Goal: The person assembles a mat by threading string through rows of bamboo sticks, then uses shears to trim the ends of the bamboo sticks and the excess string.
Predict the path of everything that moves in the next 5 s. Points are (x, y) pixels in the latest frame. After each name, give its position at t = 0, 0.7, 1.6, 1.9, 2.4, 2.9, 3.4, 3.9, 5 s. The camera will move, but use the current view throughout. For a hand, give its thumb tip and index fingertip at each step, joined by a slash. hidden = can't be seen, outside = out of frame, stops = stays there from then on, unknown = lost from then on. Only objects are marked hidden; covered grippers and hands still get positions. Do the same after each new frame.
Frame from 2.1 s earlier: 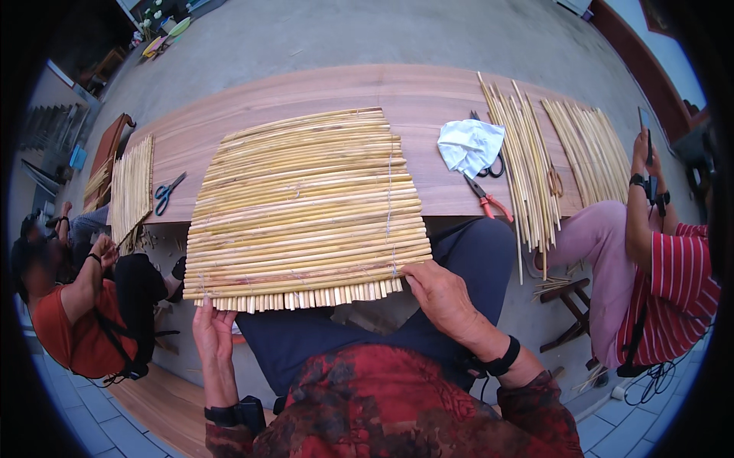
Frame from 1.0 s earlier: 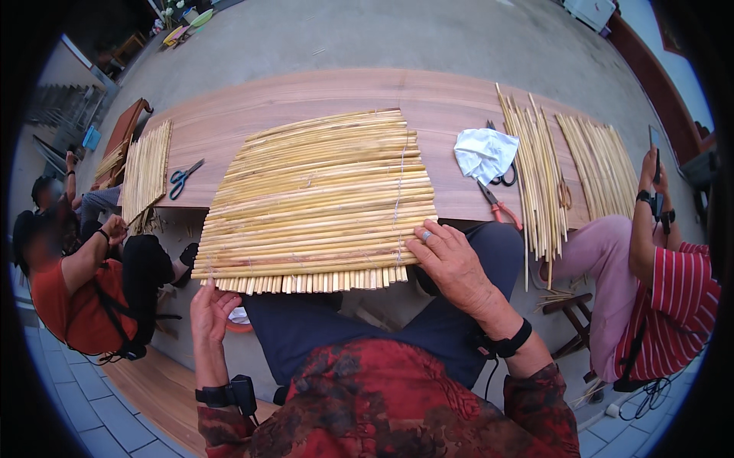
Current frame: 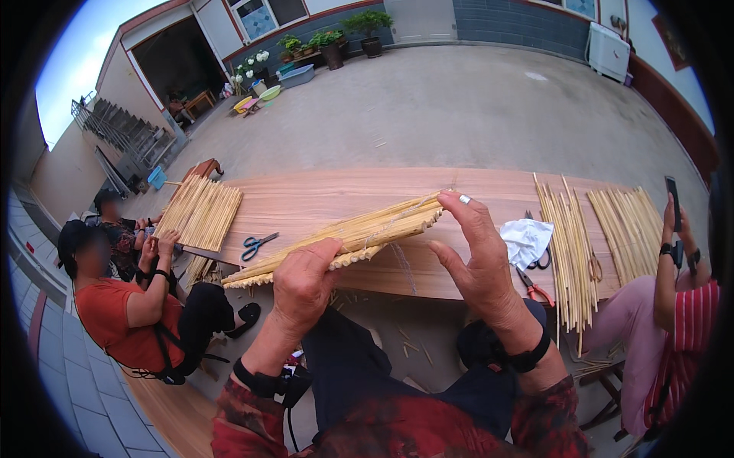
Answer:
woven bamboo stick mat: (350, 238) (353, 179) (362, 212) (364, 213) (358, 209) (360, 210) (359, 216) (358, 215) (365, 211)
thin white string with needle: (404, 263) (306, 205) (333, 221) (372, 208) (319, 285) (365, 252) (392, 210) (378, 218) (307, 239)
left hand: (338, 271)/(337, 244) (242, 214)/(252, 204) (268, 260)/(274, 248) (266, 260)/(274, 249) (258, 260)/(266, 252) (257, 262)/(264, 253) (262, 262)/(269, 254) (263, 264)/(269, 258) (274, 282)/(278, 269)
right hand: (436, 249)/(443, 209) (406, 267)/(398, 245) (384, 214)/(374, 222) (475, 205)/(456, 214) (367, 368)/(362, 357) (439, 318)/(440, 318) (489, 202)/(477, 211) (445, 211)/(440, 205) (323, 260)/(331, 253)

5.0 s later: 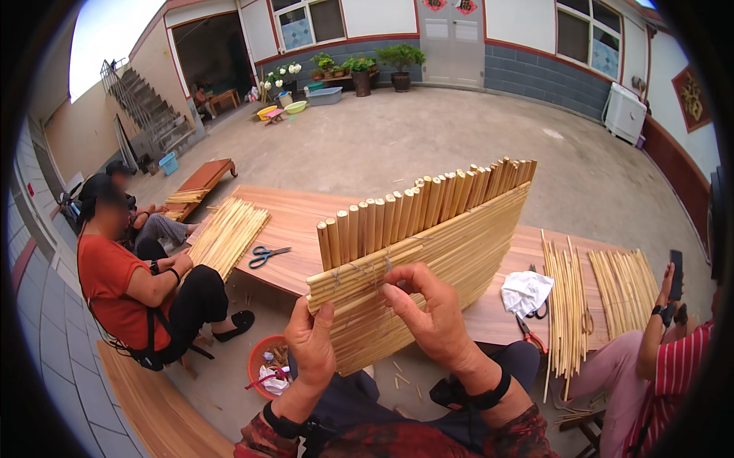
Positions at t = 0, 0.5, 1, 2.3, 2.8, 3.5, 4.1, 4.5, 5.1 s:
woven bamboo stick mat: (419, 254) (419, 253) (418, 256) (369, 321) (361, 324) (356, 321) stops
thin white string with needle: (383, 275) (376, 269) (363, 309) (418, 404) (376, 388) (373, 392) stops
left hand: (324, 306)/(328, 294) (324, 302)/(319, 282) (335, 298)/(331, 278) (352, 380)/(360, 373) (348, 387)/(367, 379) stops
right hand: (383, 293)/(391, 288) (372, 284)/(379, 284) (374, 354)/(370, 349) (439, 418)/(429, 408) (388, 395)/(387, 389) (382, 395)/(380, 388) (382, 399)/(379, 393) (392, 394)/(388, 390) (387, 397)/(386, 390)

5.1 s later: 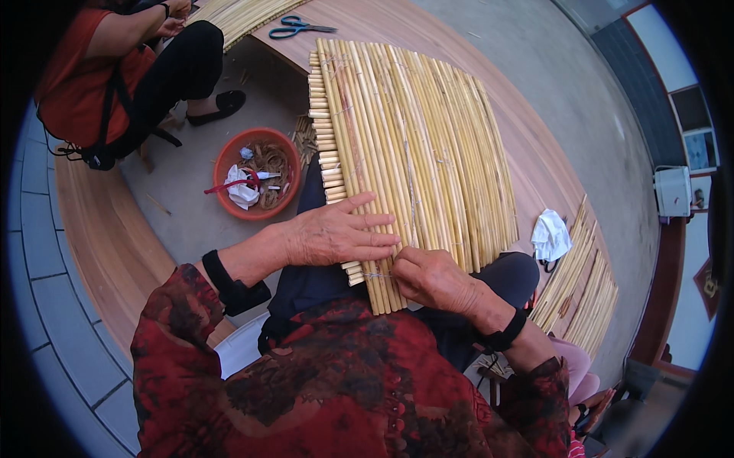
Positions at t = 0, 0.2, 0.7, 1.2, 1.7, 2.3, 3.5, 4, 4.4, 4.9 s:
woven bamboo stick mat: (407, 160) (407, 159) (406, 160) (411, 164) (412, 166) (408, 165) (413, 167) (434, 181) (566, 120) (590, 153)
thin white string with needle: (387, 273) (384, 272) (382, 271) (377, 275) (391, 283) (372, 291) (384, 309) (400, 366) (497, 275) (581, 147)
left hand: (358, 250)/(386, 251) (359, 250)/(385, 250) (359, 252)/(386, 249) (357, 251)/(384, 251) (358, 250)/(389, 250) (362, 250)/(393, 251) (363, 246)/(393, 248) (400, 247)/(429, 242) (521, 142)/(543, 108) (518, 118)/(520, 86)
right hand: (400, 281)/(405, 274) (397, 280)/(399, 272) (394, 283)/(394, 274) (383, 288)/(383, 274) (405, 295)/(404, 289) (383, 312)/(387, 308) (404, 341)/(408, 335) (413, 423)/(403, 407) (420, 410)/(390, 405) (556, 209)/(576, 197)

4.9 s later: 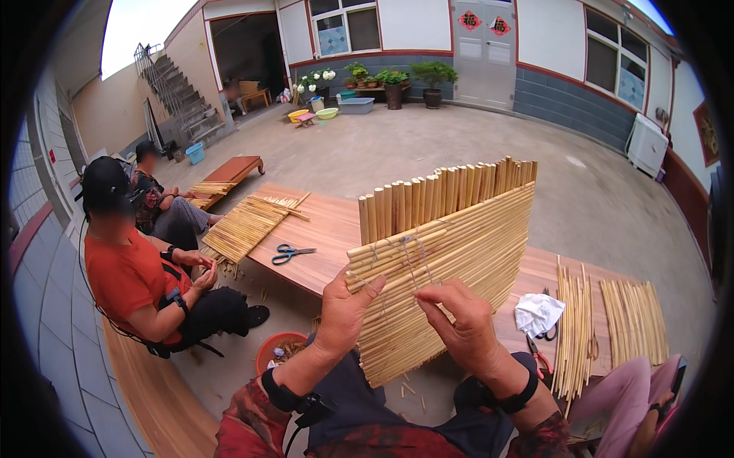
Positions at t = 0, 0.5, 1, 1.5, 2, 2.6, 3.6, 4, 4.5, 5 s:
woven bamboo stick mat: (442, 261) (432, 277) (416, 285) (427, 285) (427, 284) (420, 283) (424, 282) (424, 279) (464, 295) (435, 325)
thin white string with needle: (415, 269) (395, 278) (383, 291) (388, 305) (384, 296) (361, 343) (391, 315) (396, 314) (475, 294) (445, 335)
left hand: (382, 278)/(384, 260) (391, 302)/(387, 279) (386, 315)/(375, 289) (385, 318)/(378, 293) (385, 323)/(379, 301) (382, 322)/(377, 302) (383, 321)/(379, 300) (391, 332)/(379, 300) (445, 350)/(457, 315) (434, 402)/(455, 377)
right hand: (426, 305)/(422, 293) (382, 295)/(385, 287) (376, 306)/(375, 302) (384, 313)/(383, 308) (379, 311)/(377, 305) (366, 396)/(356, 387) (395, 318)/(396, 310) (398, 320)/(402, 311) (533, 327)/(498, 310) (495, 376)/(476, 367)

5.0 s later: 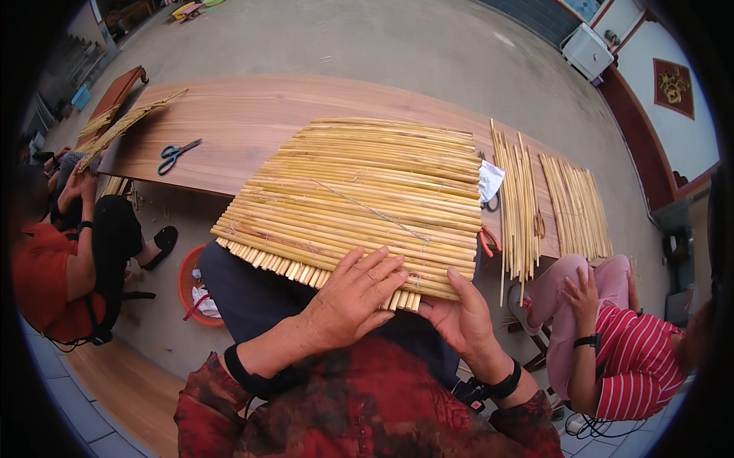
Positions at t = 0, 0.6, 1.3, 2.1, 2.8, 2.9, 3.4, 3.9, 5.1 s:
woven bamboo stick mat: (361, 204) (366, 210) (363, 211) (366, 205) (367, 207) (364, 207) (339, 207) (314, 212) (302, 214)
thin white string with needle: (376, 215) (371, 222) (368, 224) (358, 232) (356, 230) (356, 230) (344, 231) (346, 249) (345, 284)
left hand: (383, 308)/(403, 275) (369, 295)/(375, 286) (364, 297)/(367, 291) (374, 301)/(373, 296) (351, 284)/(345, 281) (347, 296)/(336, 296) (323, 284)/(333, 273) (314, 281)/(321, 265) (318, 281)/(325, 270)
right hand: (454, 268)/(424, 254) (428, 285)/(404, 277) (426, 287)/(402, 282) (403, 296)/(382, 290) (396, 300)/(375, 293) (398, 298)/(376, 294) (388, 313)/(369, 318) (355, 301)/(352, 293) (353, 305)/(350, 300)

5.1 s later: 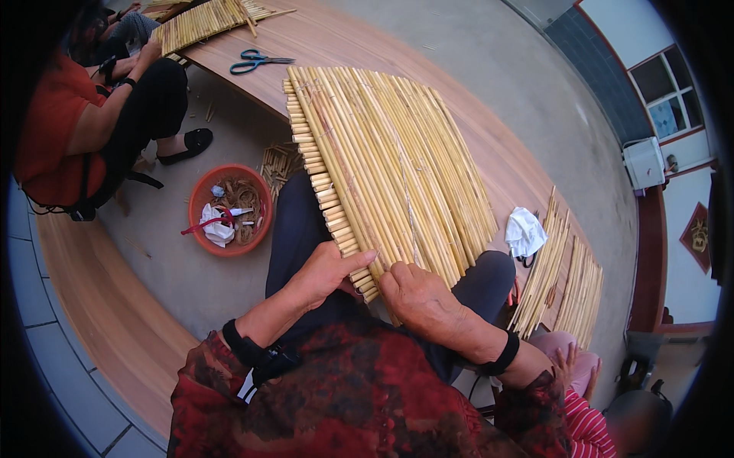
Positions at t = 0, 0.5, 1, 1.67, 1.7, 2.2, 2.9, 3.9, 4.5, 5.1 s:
woven bamboo stick mat: (388, 177) (394, 175) (396, 178) stops
thin white string with needle: (388, 269) (413, 253) (409, 235) (416, 253) (424, 257) (462, 262) (453, 291) (409, 282) (433, 275) (410, 262)
left hand: (373, 253)/(377, 246) (367, 255)/(369, 247) (365, 257)/(367, 246) (358, 273)/(374, 269) (356, 277)/(372, 272) (359, 287)/(366, 276) (343, 297)/(343, 301) (353, 265)/(355, 251) (353, 268)/(358, 255) (354, 271)/(363, 271)
right hand: (394, 294)/(394, 287) (423, 246)/(424, 240) (409, 209)/(411, 211) (426, 226)/(419, 227) (429, 228)/(421, 228) (530, 239)/(524, 227) (490, 289)/(483, 273) (433, 297)/(425, 287) (478, 265)/(477, 256) (416, 250)/(415, 242)

